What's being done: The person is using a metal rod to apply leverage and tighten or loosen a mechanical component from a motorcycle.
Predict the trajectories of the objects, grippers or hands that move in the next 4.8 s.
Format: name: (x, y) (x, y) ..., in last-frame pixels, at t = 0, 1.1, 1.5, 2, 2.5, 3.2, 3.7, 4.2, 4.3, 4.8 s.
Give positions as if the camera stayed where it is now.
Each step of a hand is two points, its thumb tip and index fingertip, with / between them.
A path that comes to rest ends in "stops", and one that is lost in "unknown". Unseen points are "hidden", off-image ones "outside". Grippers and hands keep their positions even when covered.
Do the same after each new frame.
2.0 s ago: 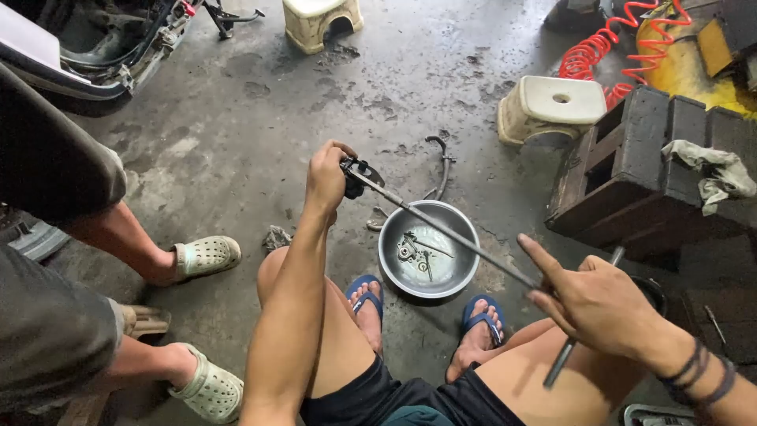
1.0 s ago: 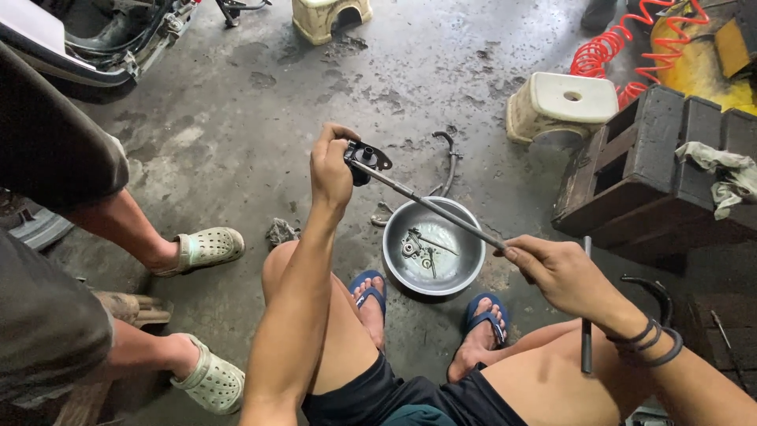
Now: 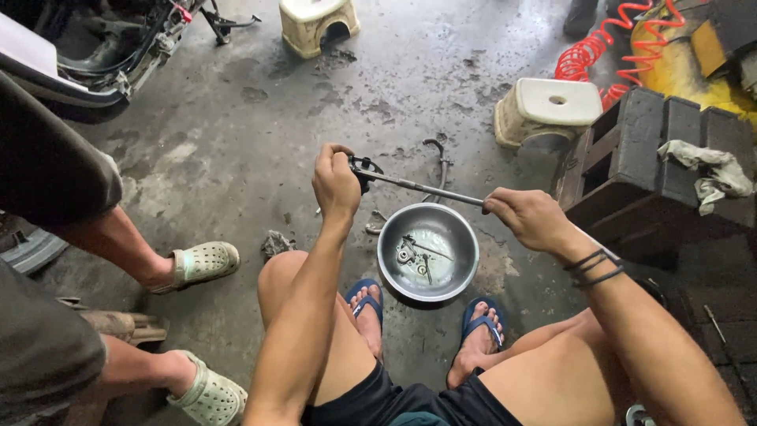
long metal T-handle screwdriver: (470, 200) (463, 198) (469, 197) (465, 195) (470, 195) (483, 198) (485, 212) (485, 200) (485, 202) (506, 202)
small black motorcycle component with bracket: (361, 173) (373, 171) (380, 171) (382, 172) (392, 170) (394, 172) (399, 174) (402, 176) (401, 175) (390, 176)
left hand: (342, 160)/(352, 158) (358, 161)/(363, 157) (365, 161)/(370, 158) (365, 163)/(373, 158) (373, 162)/(382, 155) (374, 161)/(385, 156) (380, 164)/(390, 159) (383, 165)/(394, 160) (383, 165)/(394, 160) (374, 153)/(391, 156)
right hand: (486, 198)/(492, 209) (462, 200)/(464, 206) (456, 208)/(475, 197) (467, 195)/(472, 198) (464, 194)/(468, 193) (470, 201)/(478, 201) (460, 205)/(467, 206) (463, 195)/(468, 196) (459, 197)/(463, 196) (467, 190)/(470, 190)

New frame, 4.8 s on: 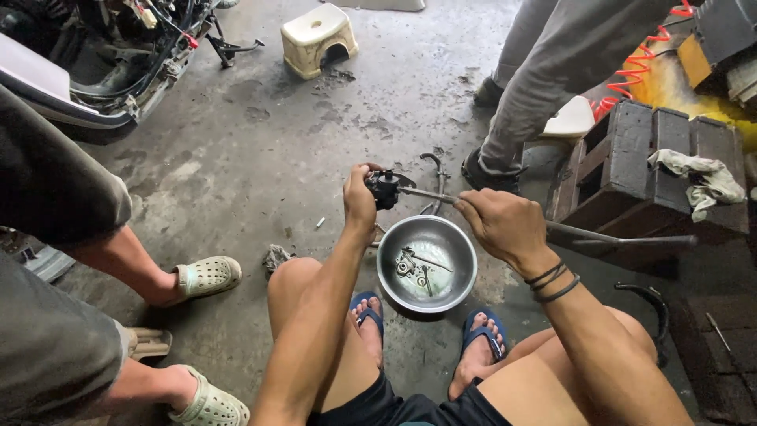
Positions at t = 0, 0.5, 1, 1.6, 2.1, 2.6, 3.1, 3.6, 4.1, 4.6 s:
long metal T-handle screwdriver: (497, 211) (494, 220) (490, 221) (497, 222) (498, 223) (487, 223) (485, 219) (492, 199) (506, 207) (501, 226)
small black motorcycle component with bracket: (384, 188) (392, 186) (396, 191) (393, 191) (395, 188) (401, 189) (405, 189) (398, 185) (405, 184) (421, 192)
left hand: (368, 167)/(385, 170) (380, 168)/(392, 166) (383, 170)/(393, 169) (379, 171)/(396, 172) (382, 172)/(394, 169) (384, 174)/(395, 170) (388, 178)/(397, 172) (378, 175)/(388, 170) (385, 173)/(394, 169) (403, 178)/(413, 175)
right hand: (458, 200)/(462, 200) (454, 204)/(459, 211) (449, 210)/(455, 211) (455, 210)/(463, 208) (451, 212)/(457, 210) (450, 216)/(459, 216) (450, 209)/(457, 215) (442, 190)/(458, 202) (431, 201)/(450, 195) (443, 188)/(448, 190)

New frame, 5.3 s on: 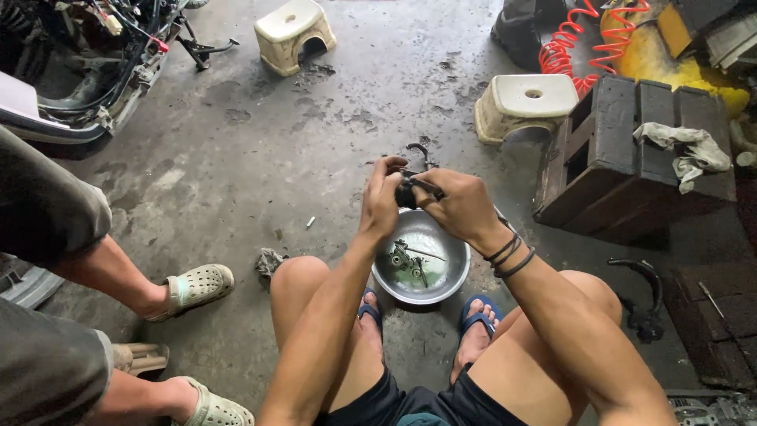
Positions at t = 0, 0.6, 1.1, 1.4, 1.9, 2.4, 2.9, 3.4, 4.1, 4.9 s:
long metal T-handle screwdriver: (473, 204) (490, 192) (654, 224) (616, 219) (496, 209) (428, 234) (426, 235) (426, 223) (430, 184) (509, 175)
small black motorcycle component with bracket: (407, 191) (414, 182) (387, 171) (394, 161) (343, 176) (316, 176) (327, 177) (332, 177) (337, 172) (370, 184)
left hand: (400, 174)/(408, 159) (421, 200)/(416, 165) (401, 180)/(382, 155) (401, 174)/(381, 141) (330, 160)/(341, 140) (308, 155)/(324, 144) (316, 160)/(329, 150) (320, 159)/(331, 149) (322, 155)/(326, 147) (358, 161)/(367, 160)
right hand: (410, 187)/(414, 183) (459, 159)/(457, 163) (755, 92)/(714, 119) (633, 178)/(631, 161) (532, 229)/(523, 202) (475, 250)/(456, 227) (473, 254)/(452, 230) (461, 236)/(450, 231) (452, 194)/(461, 188) (491, 160)/(499, 155)

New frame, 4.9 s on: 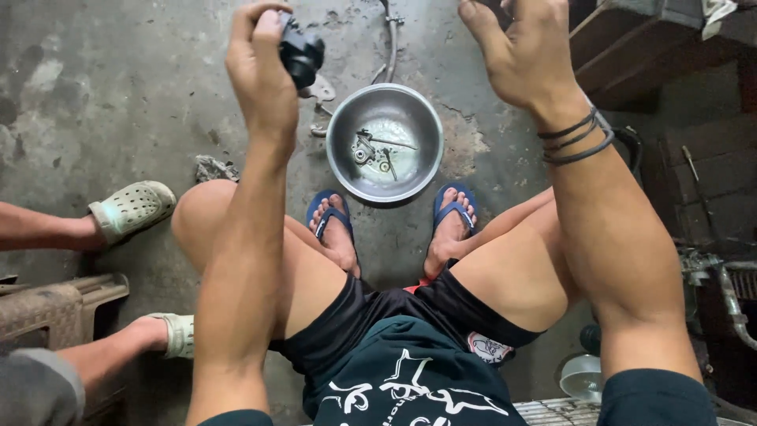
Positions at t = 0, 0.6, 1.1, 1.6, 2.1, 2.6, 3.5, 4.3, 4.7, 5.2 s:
long metal T-handle screwdriver: (515, 18) (570, 6) (513, 158) (527, 160) (527, 160) (527, 160) (527, 160) (527, 160) (527, 160) (522, 191)
small black motorcycle component with bracket: (299, 56) (266, 113) (248, 127) (43, 161) (157, 256) (278, 305) (271, 271) (257, 213) (359, 182) (388, 171)
left hand: (272, 17)/(288, 14) (252, 73)/(250, 74) (256, 103)/(258, 89) (38, 130)/(36, 113) (185, 249)/(185, 240) (295, 306)/(289, 297) (279, 268)/(279, 261) (267, 215)/(261, 210) (353, 160)/(354, 157) (378, 156)/(390, 147)
right hand: (475, 2)/outside (521, 26)/(537, 46) (509, 154)/(520, 152) (526, 168)/(532, 161) (578, 209)/(582, 200) (670, 249)/(680, 238) (481, 276)/(491, 275) (473, 184)/(489, 182) (445, 171)/(451, 167) (529, 218)/(543, 211)

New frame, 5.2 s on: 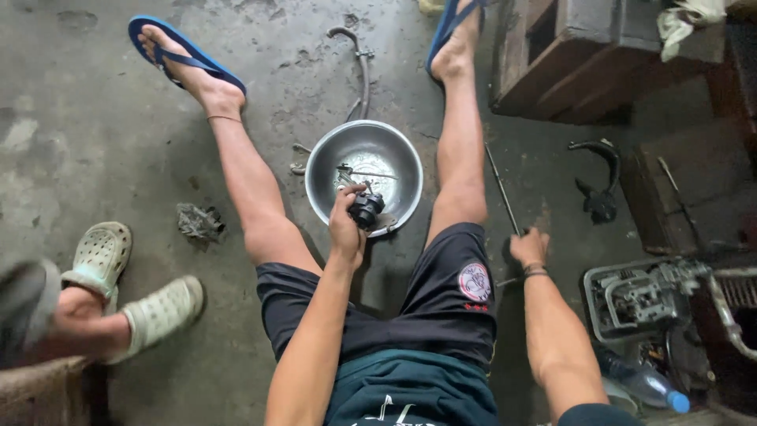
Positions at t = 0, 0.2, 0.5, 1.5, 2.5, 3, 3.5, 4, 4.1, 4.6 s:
long metal T-handle screwdriver: (507, 207) (509, 206) (518, 211) (516, 86) (449, 71) (410, 87) (468, 124) (451, 144) stops
small black motorcycle component with bracket: (365, 208) (365, 210) (353, 213) (348, 223) (265, 85) (251, 89) (281, 105) (303, 108) (302, 107) (304, 116)
left hand: (354, 195)/(366, 184) (351, 196)/(364, 187) (335, 202)/(348, 191) (328, 217)/(336, 205) (232, 61)/(248, 55) (211, 58)/(245, 69) (254, 82)/(280, 82) (284, 75)/(300, 86) stops
right hand: (517, 234)/(530, 225) (520, 240)/(533, 232) (532, 243)/(540, 237) (525, 169)/(528, 135) (481, 102)/(485, 95) (469, 116)/(471, 106) (503, 144)/(503, 132) (491, 167)/(480, 149) (490, 167)/(479, 149) (475, 156)/(477, 149)

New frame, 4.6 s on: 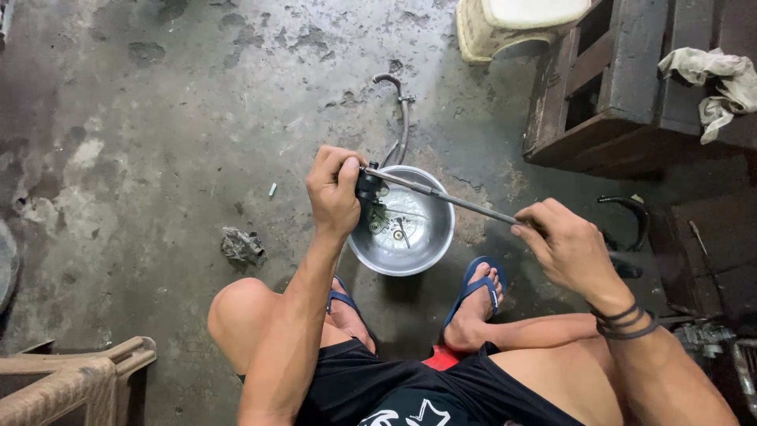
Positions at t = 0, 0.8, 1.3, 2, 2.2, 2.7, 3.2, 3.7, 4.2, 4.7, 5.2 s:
long metal T-handle screwdriver: (494, 214) (486, 196) (486, 200) (499, 212) (491, 200) (440, 201) (450, 189) (495, 190) (492, 204) (491, 202) (496, 206)
small black motorcycle component with bracket: (368, 188) (375, 209) (380, 211) (393, 205) (395, 205) (402, 212) (372, 186) (358, 190) stops
left hand: (351, 157)/(364, 165) (356, 189)/(366, 193) (361, 193)/(372, 196) (378, 185)/(387, 189) (382, 184)/(389, 184) (391, 189)/(387, 181) (354, 168)/(364, 161) (327, 158)/(365, 165) (324, 161)/(358, 166) stops
right hand: (517, 227)/(518, 219) (482, 198)/(490, 198) (473, 202)/(485, 207) (477, 214)/(499, 219) (466, 203)/(473, 192) (415, 205)/(416, 195) (428, 189)/(437, 183) (462, 181)/(466, 183) (457, 197)/(465, 204) stops

